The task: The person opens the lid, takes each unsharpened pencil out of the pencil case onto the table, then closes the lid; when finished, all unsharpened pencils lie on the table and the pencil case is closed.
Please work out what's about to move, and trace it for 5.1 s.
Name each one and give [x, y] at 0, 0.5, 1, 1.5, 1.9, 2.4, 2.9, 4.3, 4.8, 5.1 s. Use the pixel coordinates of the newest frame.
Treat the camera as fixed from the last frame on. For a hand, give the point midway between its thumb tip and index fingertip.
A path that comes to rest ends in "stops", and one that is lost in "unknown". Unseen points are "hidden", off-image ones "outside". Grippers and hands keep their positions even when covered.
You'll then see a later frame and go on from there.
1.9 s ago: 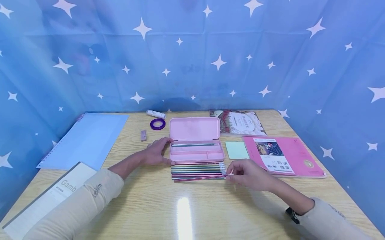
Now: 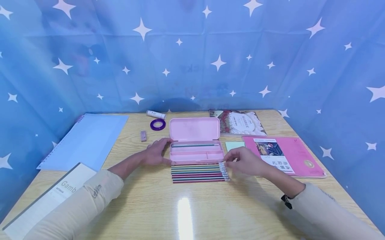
teal striped pencil: [196, 145] [196, 145] [196, 147] [198, 149] [200, 151] [204, 148] [202, 149] [200, 183] stops
right hand: [229, 164] [218, 150] [216, 149] [217, 153] [219, 153] [220, 147] [226, 146] [232, 183] [233, 185] [234, 186]

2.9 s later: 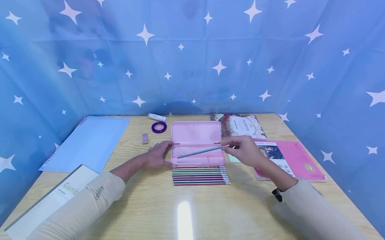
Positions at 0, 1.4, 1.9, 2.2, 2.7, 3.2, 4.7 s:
teal striped pencil: [203, 151] [201, 185] stops
right hand: [227, 148] [233, 185] [234, 188] [235, 189] [235, 188] [234, 179] [222, 153]

